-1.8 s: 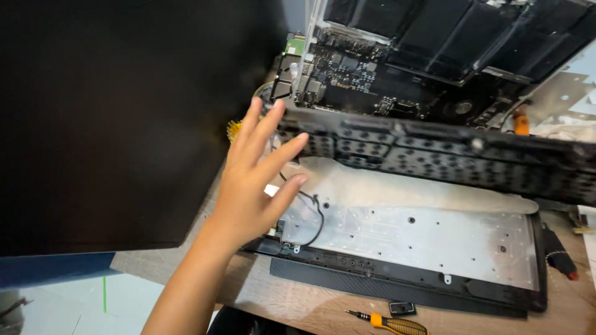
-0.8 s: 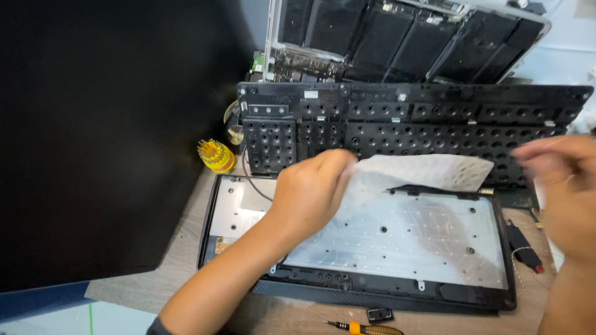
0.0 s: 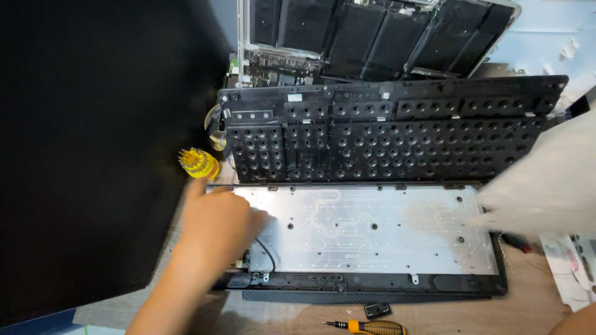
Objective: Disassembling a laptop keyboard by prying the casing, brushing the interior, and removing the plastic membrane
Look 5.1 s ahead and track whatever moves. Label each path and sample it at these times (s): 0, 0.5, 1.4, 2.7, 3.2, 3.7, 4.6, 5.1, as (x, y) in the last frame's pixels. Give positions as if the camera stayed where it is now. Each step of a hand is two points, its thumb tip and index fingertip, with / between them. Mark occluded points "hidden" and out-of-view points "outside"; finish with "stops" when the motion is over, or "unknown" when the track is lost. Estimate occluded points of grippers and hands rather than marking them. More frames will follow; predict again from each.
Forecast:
black perforated keyboard top casing: (386, 133) (386, 133) (386, 133) (386, 133) (402, 180) (392, 224) (354, 293) (354, 293)
keyboard base with metal plate: (352, 237) (352, 237) (349, 241) (358, 204) (339, 181) (291, 122) (388, 121) (399, 272)
white rubber membrane sheet: (460, 209) (479, 229) (535, 200) stops
thin metal pry tool: hidden hidden hidden hidden hidden (477, 208) (491, 274) outside
left hand: (261, 217)/(241, 220) (266, 224)/(255, 204) (374, 286)/(388, 266) (367, 225)/(377, 219) unknown

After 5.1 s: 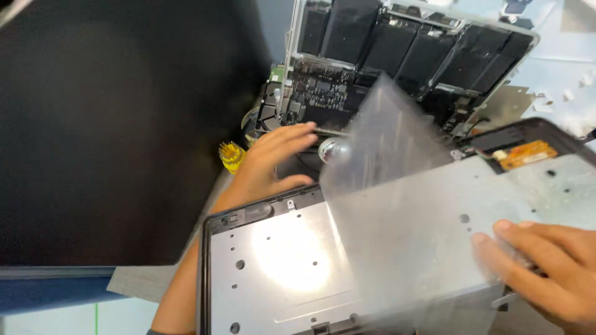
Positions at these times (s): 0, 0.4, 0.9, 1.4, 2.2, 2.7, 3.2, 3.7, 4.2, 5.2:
black perforated keyboard top casing: (370, 247) (370, 247) (389, 242) (401, 264) (406, 262) (409, 260) stops
keyboard base with metal plate: (410, 247) (416, 222) (407, 195) (403, 206) (405, 214) (400, 211) (401, 206) (401, 206) (401, 206) (400, 224)
orange and black screwdriver: (382, 324) (382, 324) (382, 324) (382, 324) (382, 324) (394, 327) (388, 277) (381, 215) (370, 190) (383, 158)
small black keycap: (400, 310) (400, 310) (400, 310) (400, 310) (400, 310) (400, 310) (395, 277) (388, 235) (380, 184) (398, 167)
thin metal pry tool: (503, 301) (483, 279) (498, 237) (497, 268) hidden hidden (372, 197) (398, 183) stops
left hand: (315, 183)/(315, 138) (226, 152)/(258, 152) (337, 276)/(353, 257) (299, 243)/(306, 221) (306, 276)/(322, 256) (381, 313)/(375, 310) (413, 324)/(406, 324) (364, 214)/(379, 201) (337, 192)/(361, 177) (347, 235)/(372, 174)
right hand: (511, 263)/(479, 246) (499, 265)/(471, 240) (505, 230)/(479, 203) (501, 255)/(479, 228) (485, 260)/(453, 227) (465, 249)/(456, 222) (413, 198)/(381, 186) outside/(397, 324) outside/(422, 334) (511, 205)/(549, 169)

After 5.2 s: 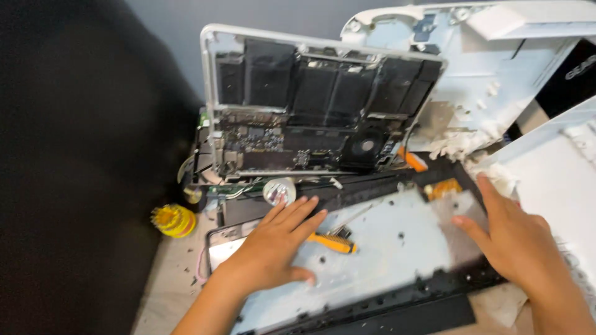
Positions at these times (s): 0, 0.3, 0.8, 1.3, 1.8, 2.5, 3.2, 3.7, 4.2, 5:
black perforated keyboard top casing: (382, 302) (375, 325) (375, 325) hidden hidden hidden hidden hidden hidden hidden
keyboard base with metal plate: (363, 256) (348, 274) (340, 267) stops
orange-handled brush: (413, 161) (413, 161) (428, 152) (568, 210) (550, 211) (529, 246) (554, 230) (549, 224) (525, 222) (508, 202)
left hand: (312, 284)/(325, 214) (284, 295)/(312, 224) (340, 334)/(354, 248) (334, 303)/(351, 238) (331, 255)/(339, 241) (327, 248)/(338, 237) (318, 241)/(338, 236) (319, 244)/(337, 237) (326, 247)/(338, 233) (344, 308)/(338, 235)
right hand: (459, 219)/(483, 177) (477, 222)/(483, 194) (433, 176)/(433, 167) (516, 216)/(528, 207) (510, 224)/(520, 219) (514, 222)/(513, 204) (506, 218)/(510, 211) (514, 213)/(506, 207) (483, 223)/(487, 204) (467, 189)/(468, 176)

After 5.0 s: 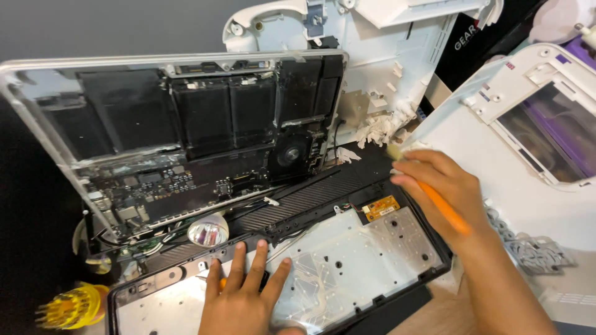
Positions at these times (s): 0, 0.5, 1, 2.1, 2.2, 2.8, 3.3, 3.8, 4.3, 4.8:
orange-handled brush: (433, 195) (442, 203) (422, 192) (419, 236) (419, 229) (436, 232) (442, 220) (419, 228) (453, 220) (440, 214)
left hand: outside/(285, 258) outside/(287, 259) (310, 329)/(286, 260) (309, 330)/(286, 260) (309, 334)/(286, 259) (307, 334)/(286, 260) outside/(285, 259) outside/(286, 259) outside/(284, 260) (309, 333)/(271, 267)
right hand: (396, 181)/(394, 168) (407, 202)/(404, 199) (392, 184)/(389, 189) (377, 218)/(375, 208) (379, 218)/(378, 228) (394, 220)/(383, 223) (407, 194)/(405, 192) (385, 215)/(380, 210) (416, 211)/(401, 221) (411, 190)/(406, 186)

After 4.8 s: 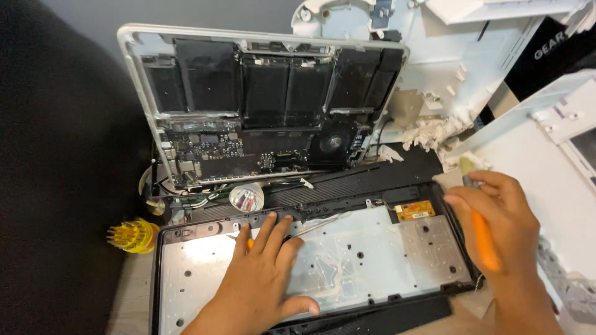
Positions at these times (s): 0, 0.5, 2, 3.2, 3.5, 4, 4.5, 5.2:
orange-handled brush: (481, 228) (490, 228) (412, 224) (474, 229) (460, 237) (446, 247) (426, 252) (422, 254)
left hand: (322, 311)/(297, 243) (316, 292)/(297, 232) (333, 284)/(338, 256) outside/(364, 277) (355, 302)/(363, 278) (361, 301)/(364, 274) (355, 297)/(362, 277) (355, 292)/(361, 275)
right hand: (453, 198)/(448, 193) (456, 199)/(454, 203) (419, 231)/(405, 206) (437, 213)/(429, 223) (423, 217)/(422, 226) (405, 228)/(407, 241) (430, 234)/(411, 213) (421, 236)/(404, 210)

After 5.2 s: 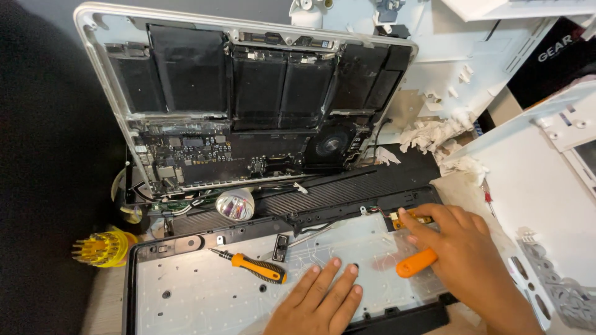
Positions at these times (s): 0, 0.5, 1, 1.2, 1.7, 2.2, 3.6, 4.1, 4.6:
orange-handled brush: (419, 262) (438, 253) (464, 274) (445, 258) (486, 224) (511, 293) (487, 309) (511, 296) (517, 284)
left hand: (352, 308)/(359, 288) (355, 301)/(360, 285) (354, 299)/(361, 285) (350, 302)/(360, 284) (352, 322)/(358, 286) outside/(366, 296) outside/(366, 295) stops
right hand: (417, 243)/(400, 216) (402, 228)/(400, 224) (420, 244)/(411, 236) (403, 227)/(400, 222) (447, 212)/(453, 238) (457, 294)/(496, 324) (451, 290)/(438, 281) (470, 268)/(478, 289) (481, 259)/(486, 272)

